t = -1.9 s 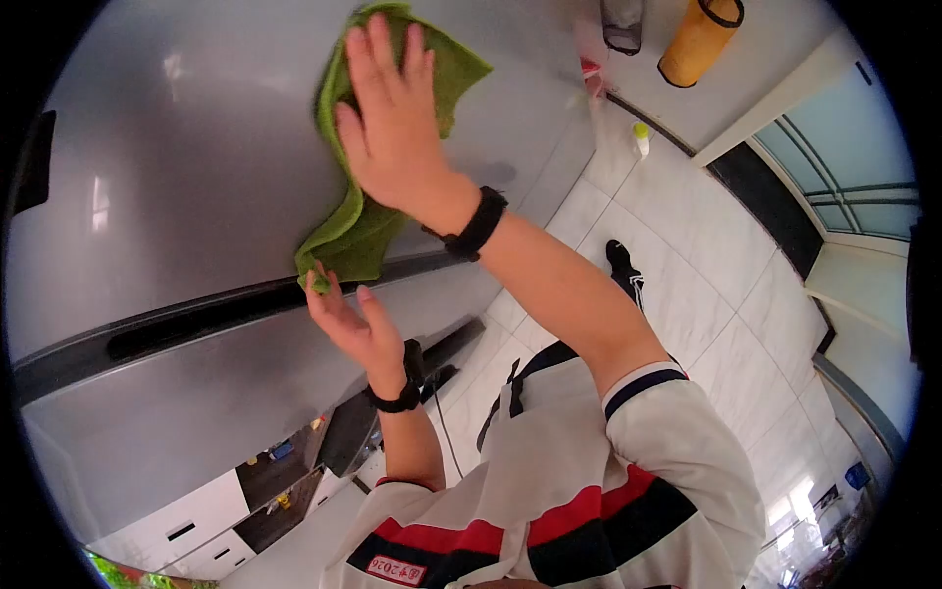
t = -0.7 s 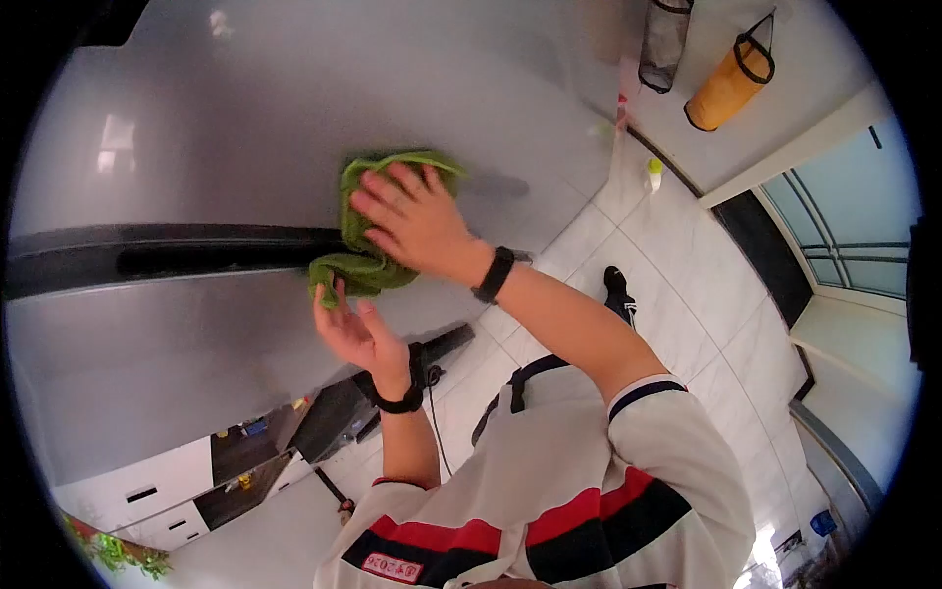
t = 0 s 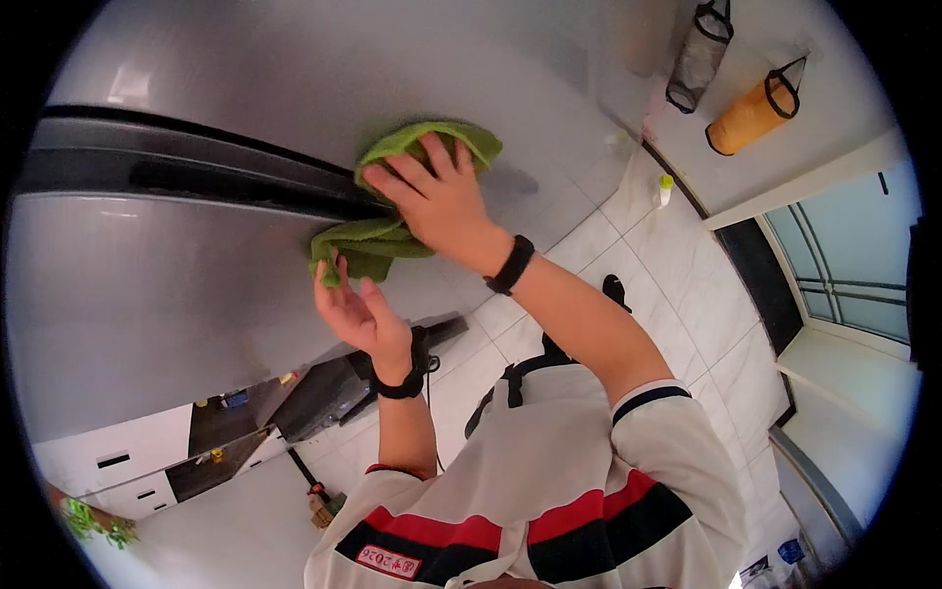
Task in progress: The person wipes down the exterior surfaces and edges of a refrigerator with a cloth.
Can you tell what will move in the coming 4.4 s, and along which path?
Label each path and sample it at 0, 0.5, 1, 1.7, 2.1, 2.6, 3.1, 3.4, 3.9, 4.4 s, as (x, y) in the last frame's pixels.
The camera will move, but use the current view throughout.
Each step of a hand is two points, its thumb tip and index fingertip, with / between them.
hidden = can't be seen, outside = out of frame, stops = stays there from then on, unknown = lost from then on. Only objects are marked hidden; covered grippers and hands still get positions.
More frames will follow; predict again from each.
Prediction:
green cleaning cloth: (400, 206) (373, 185) (398, 229) (301, 222) (319, 203) (325, 202) (317, 201) (306, 205) (307, 210) (375, 219)
left hand: (361, 280)/(317, 264) (344, 290)/(302, 274) (361, 287)/(324, 265) (278, 321)/(231, 307) (282, 309)/(234, 298) (290, 303)/(242, 289) (290, 306)/(245, 289) (292, 304)/(246, 289) (300, 304)/(255, 284) (322, 303)/(282, 280)
right hand: (398, 195)/(363, 176) (345, 164)/(296, 140) (431, 214)/(404, 189) (257, 113)/(239, 11) (268, 140)/(228, 76) (275, 146)/(228, 93) (270, 132)/(222, 77) (246, 144)/(191, 99) (255, 123)/(233, 36) (423, 114)/(480, 52)

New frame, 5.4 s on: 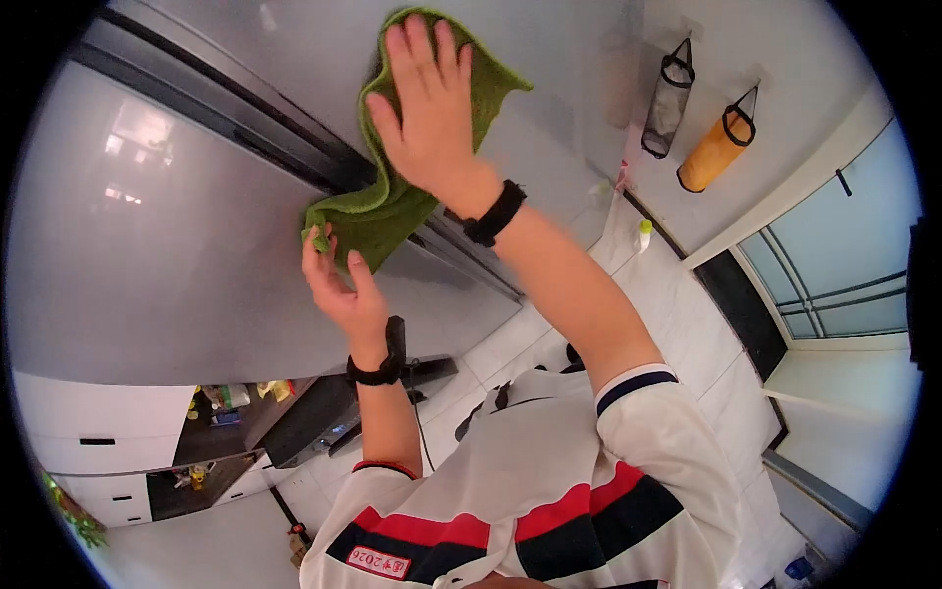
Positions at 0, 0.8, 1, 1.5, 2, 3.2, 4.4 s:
green cleaning cloth: (400, 155) (422, 154) (427, 152) (421, 163) (383, 184) (367, 181) (429, 236)
right hand: (370, 104)/(392, 36) (405, 131)/(410, 70) (412, 128)/(417, 64) (415, 147)/(403, 89) (375, 169)/(358, 113) (340, 151)/(318, 108) (415, 208)/(455, 159)

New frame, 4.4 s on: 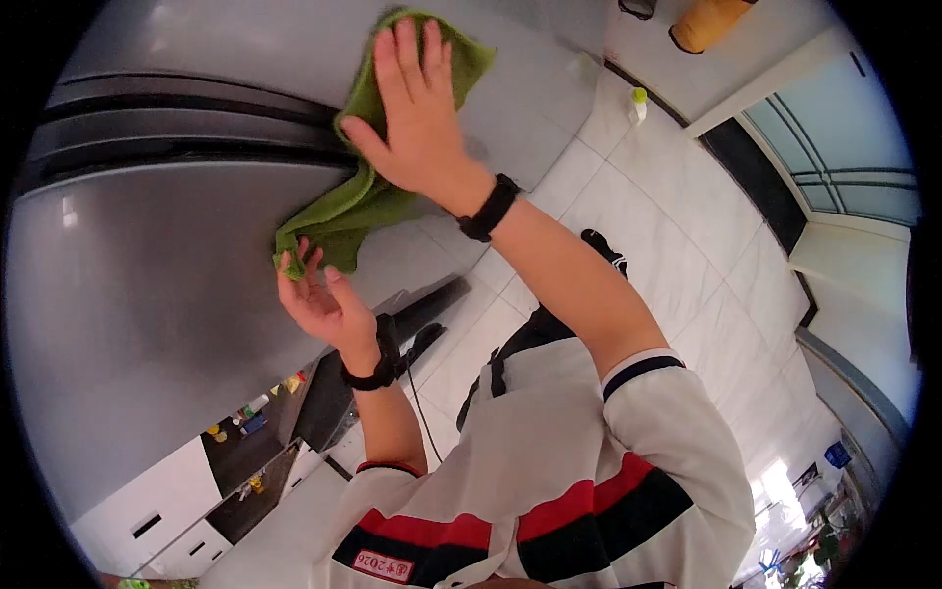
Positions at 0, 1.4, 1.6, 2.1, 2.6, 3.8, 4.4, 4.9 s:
green cleaning cloth: (375, 159) (405, 180) (399, 174) (459, 67) (481, 74) (429, 70) (439, 92) (390, 92)
left hand: (325, 268)/(281, 254) (351, 240)/(310, 219) (338, 239)/(295, 218) (371, 170)/(325, 143) (417, 124)/(376, 95) unknown
right hand: (344, 128)/(379, 38) (461, 143)/(489, 109) (453, 125)/(485, 88) (452, 12)/outside (503, 42)/(543, 16) (422, 18)/outside (485, 42)/(520, 11) (353, 114)/(330, 56)

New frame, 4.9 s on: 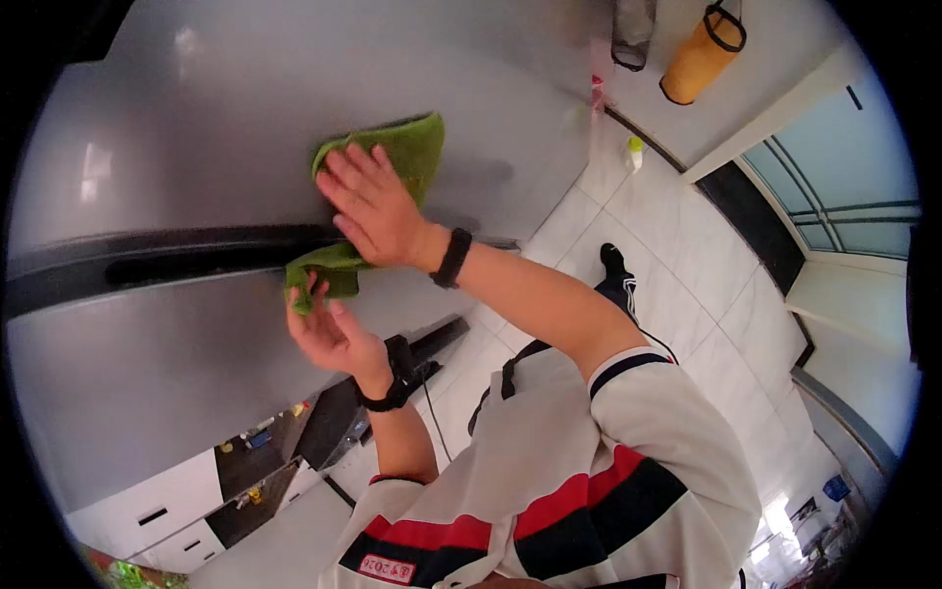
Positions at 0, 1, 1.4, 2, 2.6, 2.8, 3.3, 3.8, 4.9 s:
green cleaning cloth: (365, 209) (393, 197) (422, 192) (418, 210) (415, 202) (410, 202) (411, 227) (435, 193) (533, 3)
left hand: (330, 303)/(291, 289) (353, 249)/(302, 229) (376, 247)/(337, 226) (367, 270)/(336, 248) (363, 250)/(326, 228) (364, 249)/(327, 228) (364, 277)/(330, 255) (389, 235)/(352, 210) (463, 84)/(416, 57)
right hand: (339, 223)/(316, 181) (393, 183)/(383, 132) (451, 137)/(470, 90) (461, 177)/(482, 135) (465, 158)/(475, 120) (474, 185)/(479, 147) (445, 220)/(447, 172) (483, 154)/(495, 100) outside

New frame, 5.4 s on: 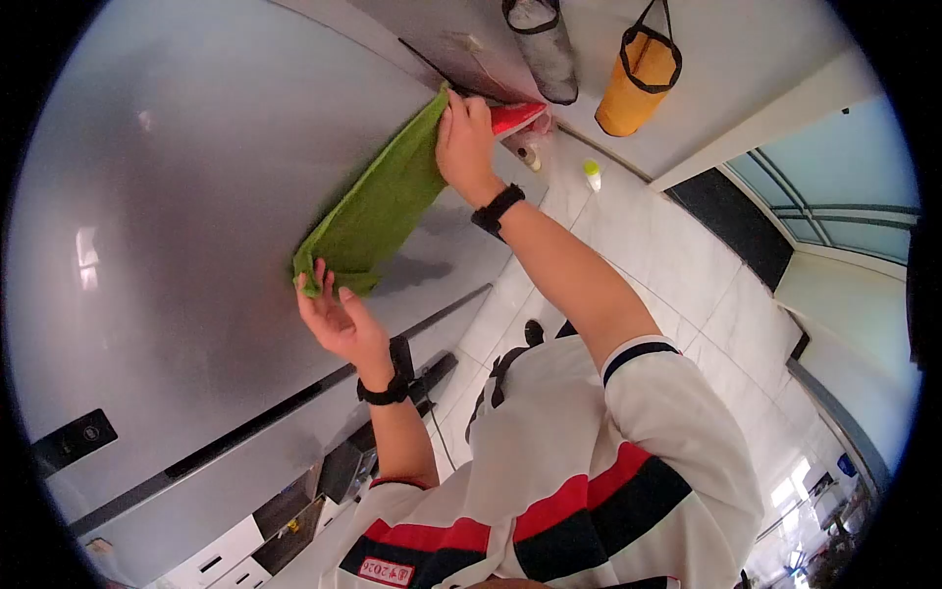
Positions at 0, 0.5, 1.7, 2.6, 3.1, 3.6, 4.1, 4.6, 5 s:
green cleaning cloth: (378, 206) (329, 227) (298, 274) (332, 219) (362, 200) (389, 215) (354, 209) (393, 237) (378, 302)
left hand: (339, 288)/(299, 274) (300, 336)/(259, 328) (286, 357)/(244, 356) (295, 319)/(245, 312) (318, 291)/(277, 279) (349, 275)/(314, 253) (307, 308)/(267, 299) (359, 307)/(335, 286) (354, 364)/(326, 348)
right hand: (444, 114)/(449, 87) (315, 165)/(306, 112) (276, 217)/(241, 214) (375, 85)/(371, 38) (382, 121)/(394, 75) (437, 157)/(460, 120) (329, 168)/(340, 102) (421, 161)/(453, 126) (415, 235)/(442, 209)

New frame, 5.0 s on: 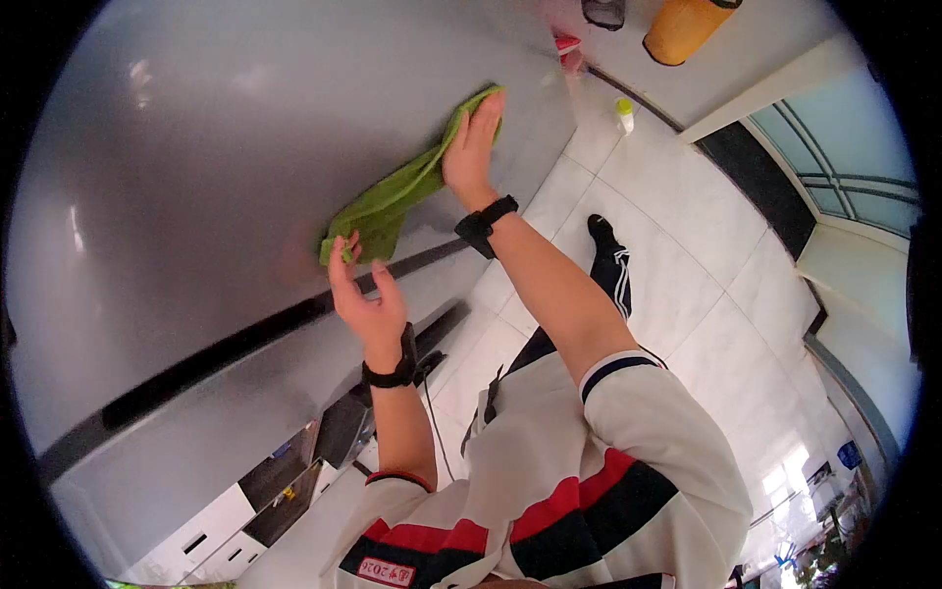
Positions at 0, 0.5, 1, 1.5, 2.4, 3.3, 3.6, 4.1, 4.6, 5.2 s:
green cleaning cloth: (412, 183) (331, 274) (365, 258) (365, 247) (366, 270) (369, 277) (375, 264) (376, 255) (362, 269) (419, 190)
left hand: (374, 262)/(337, 237) (317, 352)/(272, 345) (331, 324)/(285, 315) (324, 310)/(274, 307) (340, 339)/(295, 329) (333, 327)/(286, 311) (336, 319)/(290, 303) (335, 323)/(290, 309) (320, 332)/(274, 321) (355, 255)/(309, 244)
right hand: (460, 114)/(493, 88) (298, 250)/(308, 182) (377, 206)/(403, 151) (370, 220)/(376, 169) (403, 206)/(405, 164) (395, 230)/(392, 187) (400, 218)/(403, 171) (420, 192)/(443, 143) (378, 234)/(374, 178) (452, 153)/(457, 96)

